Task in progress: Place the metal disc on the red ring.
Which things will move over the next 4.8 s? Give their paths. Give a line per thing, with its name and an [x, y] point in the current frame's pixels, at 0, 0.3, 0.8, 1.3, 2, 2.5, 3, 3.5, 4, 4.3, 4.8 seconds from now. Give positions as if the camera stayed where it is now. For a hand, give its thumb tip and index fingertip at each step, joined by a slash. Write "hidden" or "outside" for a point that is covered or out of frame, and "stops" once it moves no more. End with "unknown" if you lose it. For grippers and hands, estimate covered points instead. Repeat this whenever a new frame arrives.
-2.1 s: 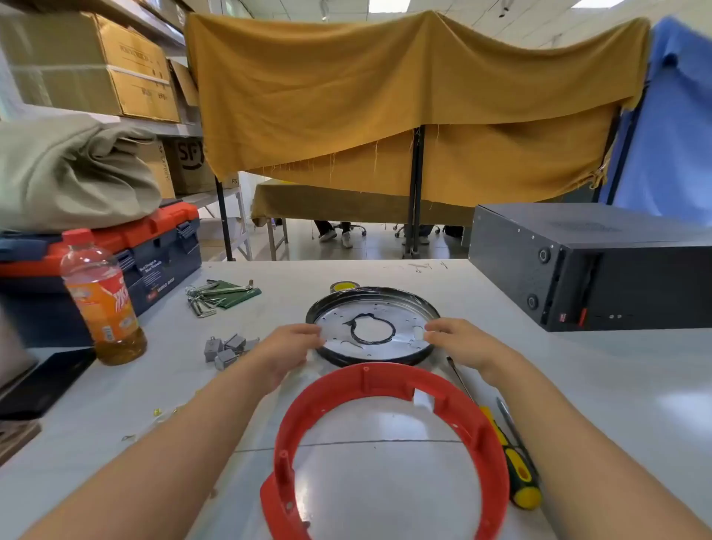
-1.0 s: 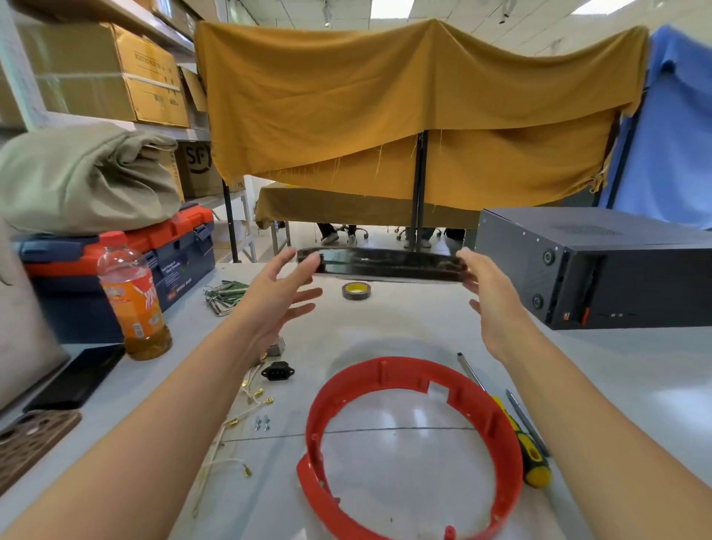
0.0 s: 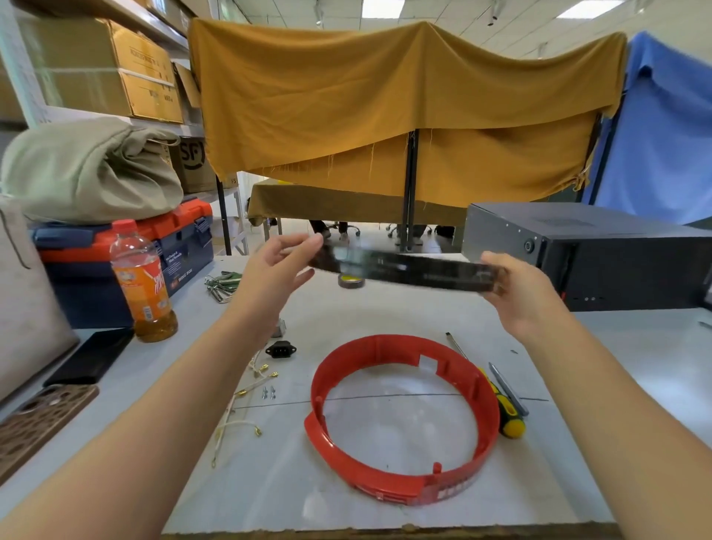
round metal disc with holes: [398, 268] [405, 309] [424, 339] [419, 355] [412, 389] [412, 390] [417, 396] [414, 397] [413, 397] [410, 396] [403, 395]
red plastic ring: [403, 418] [403, 418] [403, 418] [394, 420] [368, 434] stops
left hand: [317, 239]/[317, 240] [311, 297]/[310, 269] [306, 349]/[312, 349] [306, 381]/[316, 379] [307, 362]/[315, 372] [309, 357]/[315, 363] [309, 368]/[317, 367] [313, 376]/[317, 368] [304, 368]/[313, 367] stops
right hand: [479, 254]/[477, 256] [486, 304]/[476, 294] [493, 324]/[486, 315] [484, 329]/[476, 330] [471, 341]/[455, 333] [466, 339]/[452, 331] [460, 340]/[443, 329] [456, 343]/[441, 334] [454, 340]/[440, 335] [429, 313]/[429, 300] [354, 382]/[384, 392]

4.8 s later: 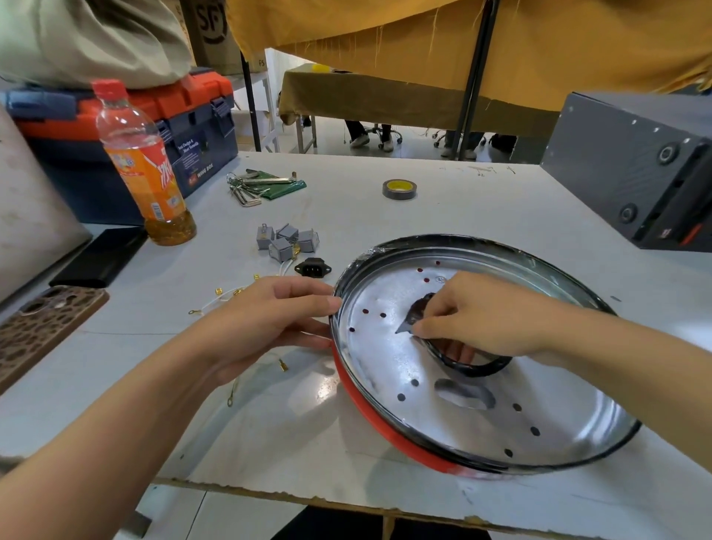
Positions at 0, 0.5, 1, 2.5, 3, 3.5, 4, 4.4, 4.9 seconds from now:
round metal disc with holes: [478, 352] [494, 346] [488, 342] [477, 350] [475, 348] [480, 348] [484, 347] [485, 349] [480, 346]
slim silver pen-like tool: hidden hidden hidden hidden hidden hidden hidden [622, 363] [628, 301]
left hand: [342, 306]/[353, 304] [338, 300]/[351, 306] [344, 337]/[351, 318] [329, 285]/[343, 279] [452, 400]/[449, 325] [451, 402]/[458, 347] [458, 383]/[455, 329] [491, 336]/[481, 306] [462, 312]/[465, 297]
right hand: [407, 323]/[449, 342] [424, 323]/[448, 341] [420, 316]/[447, 336] [409, 320]/[431, 339] [415, 313]/[448, 343] [471, 354]/[475, 364] [497, 279]/[494, 287] [613, 327]/[610, 333] [619, 304]/[630, 321]

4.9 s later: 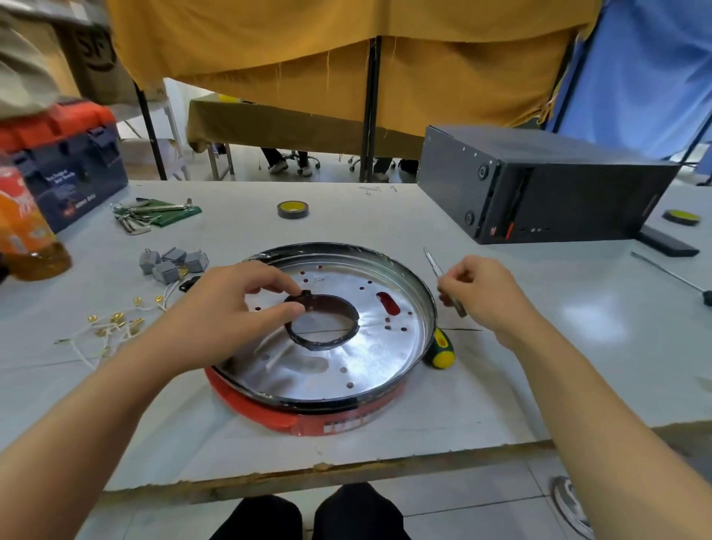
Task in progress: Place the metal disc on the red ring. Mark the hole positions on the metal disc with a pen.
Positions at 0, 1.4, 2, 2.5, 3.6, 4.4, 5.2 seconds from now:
slim silver pen-like tool: [444, 281] [319, 327] [290, 303] stops
small silver screw: hidden hidden [215, 290] [217, 298] hidden hidden [232, 321]
left hand: [304, 300]/[309, 289] [170, 331]/[175, 332] [209, 285]/[222, 284] [211, 293]/[224, 293] [237, 310]/[237, 313] stops
right hand: [442, 284]/[449, 296] [294, 343]/[339, 350] [273, 326]/[301, 334] stops

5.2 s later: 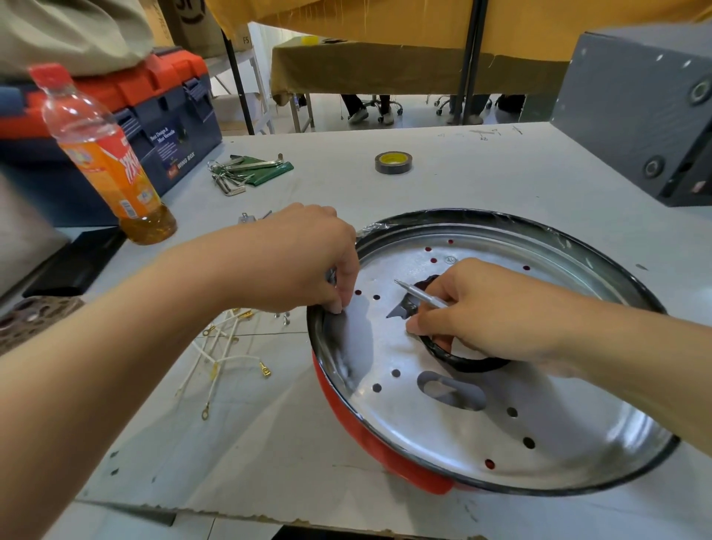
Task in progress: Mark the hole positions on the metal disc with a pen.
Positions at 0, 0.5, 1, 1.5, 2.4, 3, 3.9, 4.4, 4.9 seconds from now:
slim silver pen-like tool: [429, 298] [413, 279] [401, 241] [364, 249] [350, 249] [339, 258] [334, 264] stops
left hand: [354, 303]/[356, 303] [356, 298]/[354, 303] [330, 261]/[336, 229] [334, 270]/[351, 247] [333, 267]/[350, 243] [331, 265]/[353, 248] [333, 265]/[355, 252] stops
right hand: [398, 321]/[443, 340] [404, 283]/[412, 304] [386, 247]/[381, 248] [352, 234]/[347, 256] [336, 251]/[341, 251] [307, 245]/[350, 250] [301, 253]/[341, 253] [301, 251]/[354, 250] [298, 247]/[347, 234]

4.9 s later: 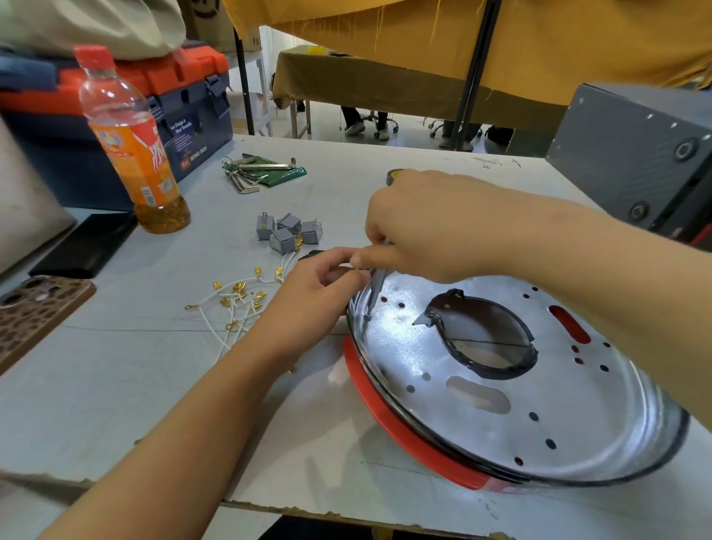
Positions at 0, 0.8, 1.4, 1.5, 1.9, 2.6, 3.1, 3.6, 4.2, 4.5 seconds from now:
left hand: [364, 272]/[386, 267] [366, 266]/[385, 262] [366, 272]/[386, 263] [371, 271]/[383, 257] [367, 267]/[382, 254] [367, 267]/[384, 262] [365, 272]/[386, 267] [372, 260]/[386, 257] [369, 270]/[387, 258] [361, 271]/[381, 261]
right hand: [344, 252]/[398, 245] [344, 262]/[384, 262] [345, 252]/[387, 266] [358, 267]/[378, 262] [356, 267]/[389, 273] [358, 269]/[379, 277] [375, 274]/[374, 281] [352, 262]/[378, 266] [356, 280]/[377, 279] [370, 277]/[384, 277]

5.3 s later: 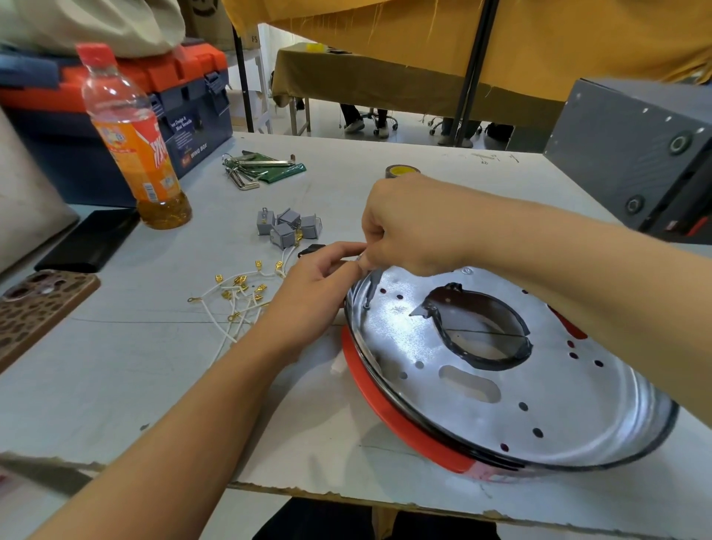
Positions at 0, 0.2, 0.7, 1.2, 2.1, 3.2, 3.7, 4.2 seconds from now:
round metal disc with holes: [495, 346] [494, 345] [495, 343] [491, 341] [481, 330] [486, 334] [489, 344] [489, 332]
slim silver pen-like tool: [374, 278] [374, 280] [429, 228] [457, 291] [437, 294] [432, 300] [435, 303] [433, 293]
small silver screw: hidden hidden hidden [307, 307] [331, 287] [320, 287] [327, 282] [329, 273]
left hand: [363, 259]/[382, 250] [359, 262]/[380, 249] [359, 241]/[380, 255] [307, 279]/[317, 278] [328, 281]/[322, 281] [315, 280]/[322, 296] [323, 276]/[330, 289] [324, 266]/[335, 281]
right hand: [359, 257]/[393, 250] [358, 260]/[394, 256] [427, 232]/[435, 257] [441, 304]/[476, 342] [426, 308]/[453, 329] [421, 314]/[457, 339] [425, 318]/[457, 337] [424, 311]/[453, 328]

